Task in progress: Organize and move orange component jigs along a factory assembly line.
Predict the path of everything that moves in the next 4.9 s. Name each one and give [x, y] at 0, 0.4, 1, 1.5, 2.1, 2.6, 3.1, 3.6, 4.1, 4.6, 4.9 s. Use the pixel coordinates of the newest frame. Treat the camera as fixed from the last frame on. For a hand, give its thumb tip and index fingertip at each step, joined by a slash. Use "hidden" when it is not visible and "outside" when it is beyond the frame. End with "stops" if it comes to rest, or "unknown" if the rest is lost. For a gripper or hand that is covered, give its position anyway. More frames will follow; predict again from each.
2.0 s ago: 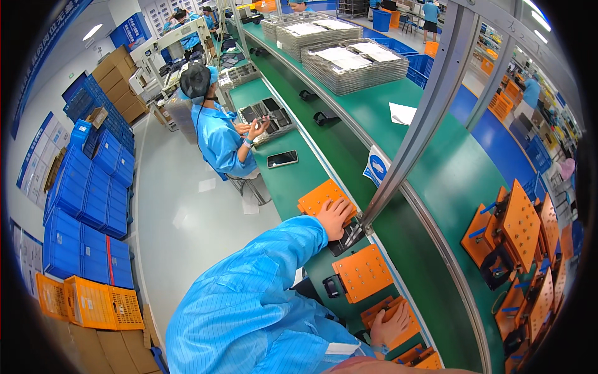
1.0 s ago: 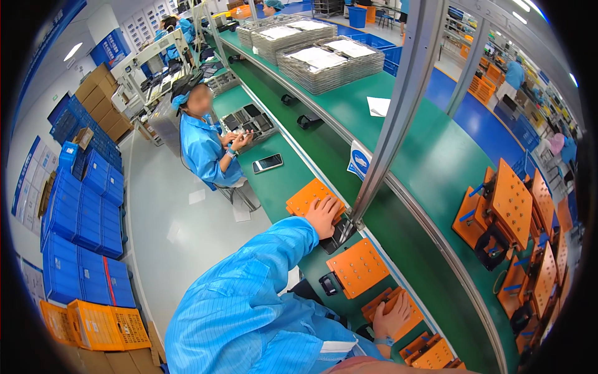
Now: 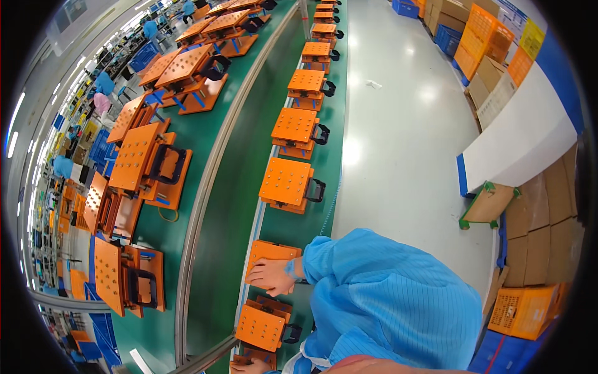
right hand: [269, 293]/[250, 284] [290, 304]/[268, 297] [307, 325]/[283, 328] [280, 279]/[258, 269] [275, 278]/[256, 269] [276, 275]/[257, 267] [277, 279]/[259, 270] [276, 279]/[259, 270] [276, 288]/[261, 279] [273, 284]/[261, 281] [274, 274]/[263, 273]

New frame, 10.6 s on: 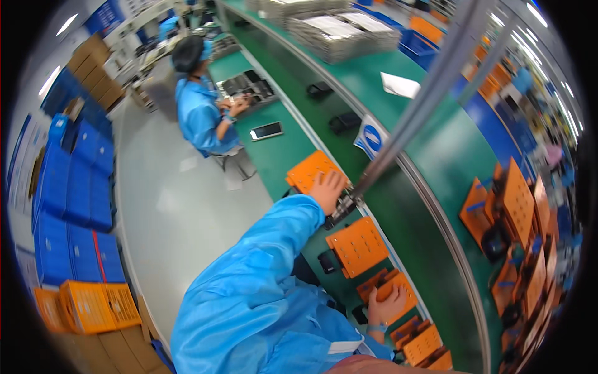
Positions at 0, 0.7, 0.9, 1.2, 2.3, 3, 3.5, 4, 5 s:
left hand: [333, 201]/[345, 178] [336, 202]/[349, 178] [337, 200]/[348, 176] [338, 202]/[349, 178] [336, 202]/[348, 177] [337, 202]/[350, 178] [332, 202]/[344, 179] [340, 202]/[346, 178] [363, 254]/[370, 229]
right hand: [380, 292]/[398, 287] [383, 290]/[400, 287] [383, 289]/[400, 286] [383, 288]/[401, 286] [391, 293]/[397, 288] [394, 295]/[396, 287] [384, 297]/[392, 288] [389, 311]/[402, 316] [403, 295]/[404, 302]

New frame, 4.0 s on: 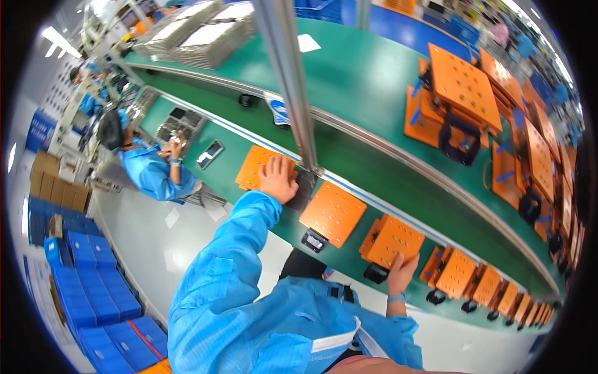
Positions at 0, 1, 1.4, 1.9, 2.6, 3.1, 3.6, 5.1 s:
orange press jig: [393, 243] [387, 236] [388, 238] [381, 231] [392, 242] [393, 242] [393, 245] [386, 243]
left hand: [293, 181]/[286, 157] [342, 217]/[334, 191] [379, 226]/[373, 201] [369, 204]/[344, 215] [381, 216]/[364, 230] [382, 217]/[362, 228] [379, 221]/[361, 234] [374, 217]/[352, 230]
right hand: [401, 256]/[419, 253] [406, 234]/[413, 238] [400, 233]/[407, 238] [393, 236]/[391, 243] [402, 245]/[398, 247] [402, 243]/[398, 245] [402, 243]/[404, 244] [389, 250]/[392, 242]

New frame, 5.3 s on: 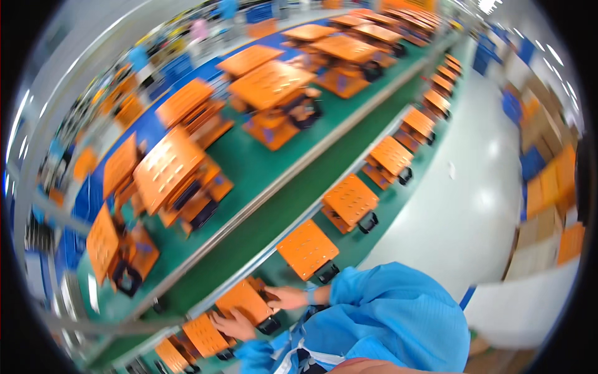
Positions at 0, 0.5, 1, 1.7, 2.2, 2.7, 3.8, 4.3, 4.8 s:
phone screen assembly with black holder: [268, 324] [268, 324] [268, 324] [274, 310] [232, 310] [208, 252] [208, 233] stops
phone screen assembly with black holder: [326, 272] [326, 272] [326, 272] [335, 264] [341, 261] [231, 245] [199, 262] [199, 264] [223, 266]
left hand: [232, 307]/[222, 309] [288, 256]/[285, 255] [296, 267]/[294, 266] [281, 308]/[255, 318] [238, 339]/[213, 331] [202, 276]/[186, 271] [208, 320]/[195, 318] stops
right hand: [269, 302]/[265, 288] [310, 240]/[319, 234] [336, 233]/[331, 238] [336, 269]/[346, 240] [371, 275]/[367, 244] [240, 248]/[250, 237] [222, 277]/[208, 260] [212, 273]/[196, 255] [232, 264]/[213, 254]

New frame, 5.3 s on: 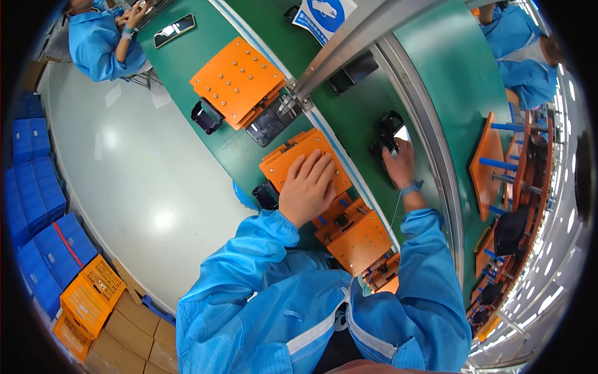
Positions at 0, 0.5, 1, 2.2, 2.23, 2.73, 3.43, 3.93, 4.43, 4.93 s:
phone screen assembly with black holder: [384, 147] hidden hidden [394, 171] stops
phone screen assembly with black holder: [352, 73] hidden hidden [287, 298] [287, 293] [290, 259] [322, 255] [322, 253] [326, 259] hidden
phone screen assembly with black holder: [293, 15] [293, 15] [311, 13] [355, 319] [358, 317] [365, 316] [370, 295] [366, 292] [362, 289] [362, 289]
left hand: [327, 182]/[332, 162] [330, 185]/[332, 164] [331, 190]/[331, 168] [274, 289]/[278, 276] [274, 286]/[277, 273] [274, 258]/[279, 244] [322, 260]/[319, 232] [319, 257]/[323, 227] [328, 271]/[331, 256] [394, 249]/[383, 241]
right hand: [382, 149]/[393, 136] [313, 54]/[322, 49] [322, 34]/[327, 34] [332, 324]/[335, 320] [333, 322]/[335, 318] [341, 319]/[344, 319] [357, 285]/[376, 291] [355, 284]/[372, 288] [386, 297]/[399, 296] [393, 273]/[389, 270]

